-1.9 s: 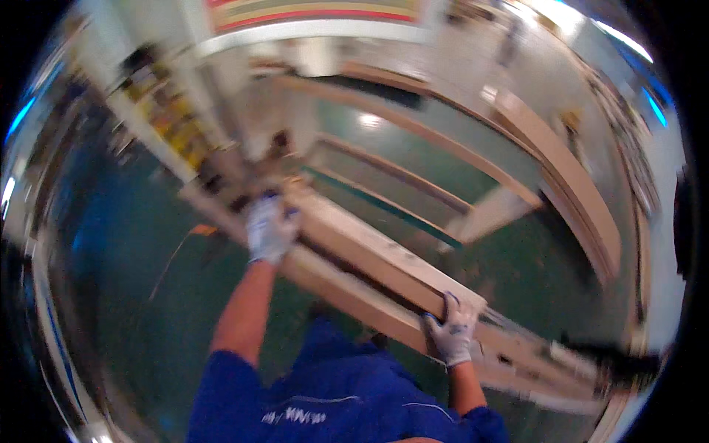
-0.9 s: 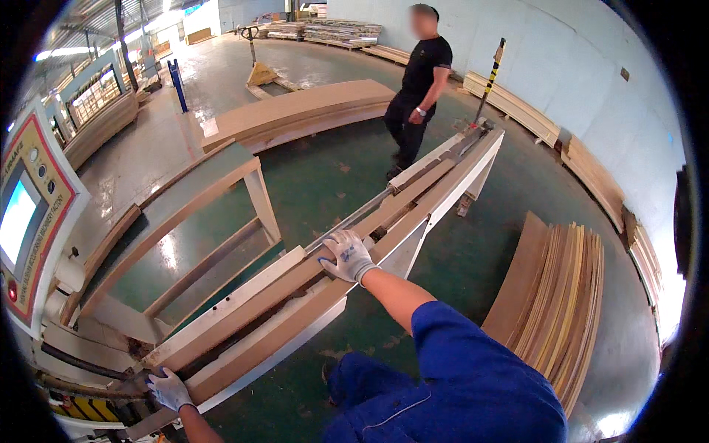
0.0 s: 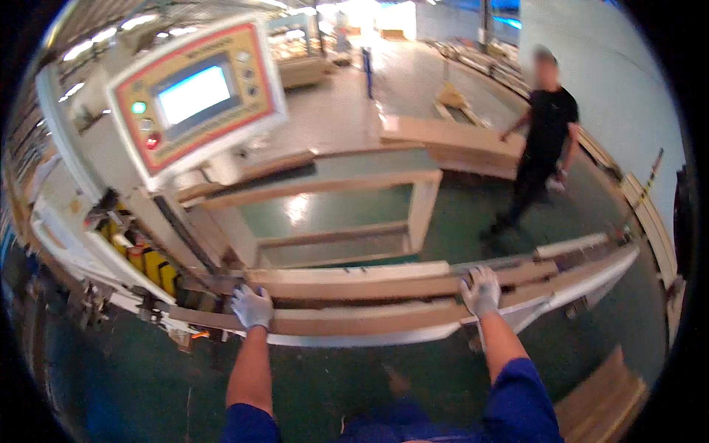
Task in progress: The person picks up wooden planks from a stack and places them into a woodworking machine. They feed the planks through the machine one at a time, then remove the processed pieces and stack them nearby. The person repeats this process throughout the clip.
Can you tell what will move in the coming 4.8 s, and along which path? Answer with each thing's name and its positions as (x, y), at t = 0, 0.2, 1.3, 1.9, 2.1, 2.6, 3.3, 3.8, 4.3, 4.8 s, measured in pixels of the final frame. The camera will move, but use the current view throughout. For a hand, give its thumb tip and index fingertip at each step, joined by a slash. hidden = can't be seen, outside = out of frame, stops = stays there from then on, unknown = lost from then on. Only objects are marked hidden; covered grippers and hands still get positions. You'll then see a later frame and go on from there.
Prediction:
long brown wooden plank: (388, 289) (410, 282) (372, 285) (354, 285) (354, 285) (354, 285) hidden hidden hidden hidden

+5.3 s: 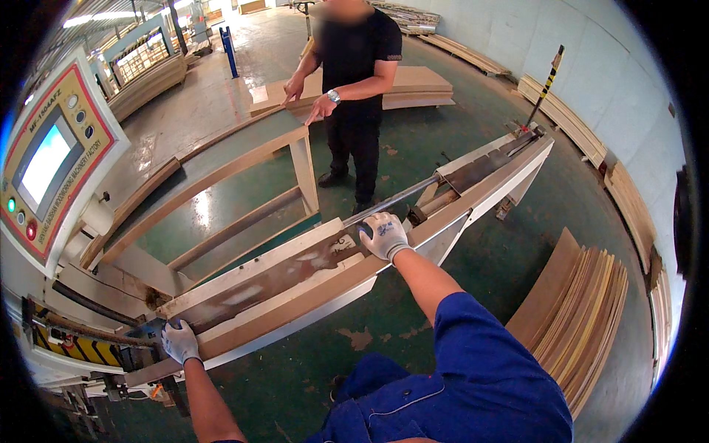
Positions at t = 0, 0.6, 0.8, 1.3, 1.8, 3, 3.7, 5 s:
long brown wooden plank: (360, 272) (360, 272) (360, 272) (388, 263) (397, 248) (338, 259) (360, 250) (393, 224)
left hand: (181, 322)/(168, 324) (179, 318)/(169, 320) (173, 327)/(165, 326) (183, 337)/(171, 338) (189, 355)/(174, 362) (230, 288)/(207, 298) (194, 302)/(179, 307) (198, 320)/(181, 330)
right hand: (361, 233)/(368, 222) (360, 234)/(367, 225) (348, 241)/(355, 233) (404, 257)/(397, 246) (436, 218)/(425, 207) (458, 196)/(448, 183) (426, 223)/(417, 212) (468, 185)/(486, 178)

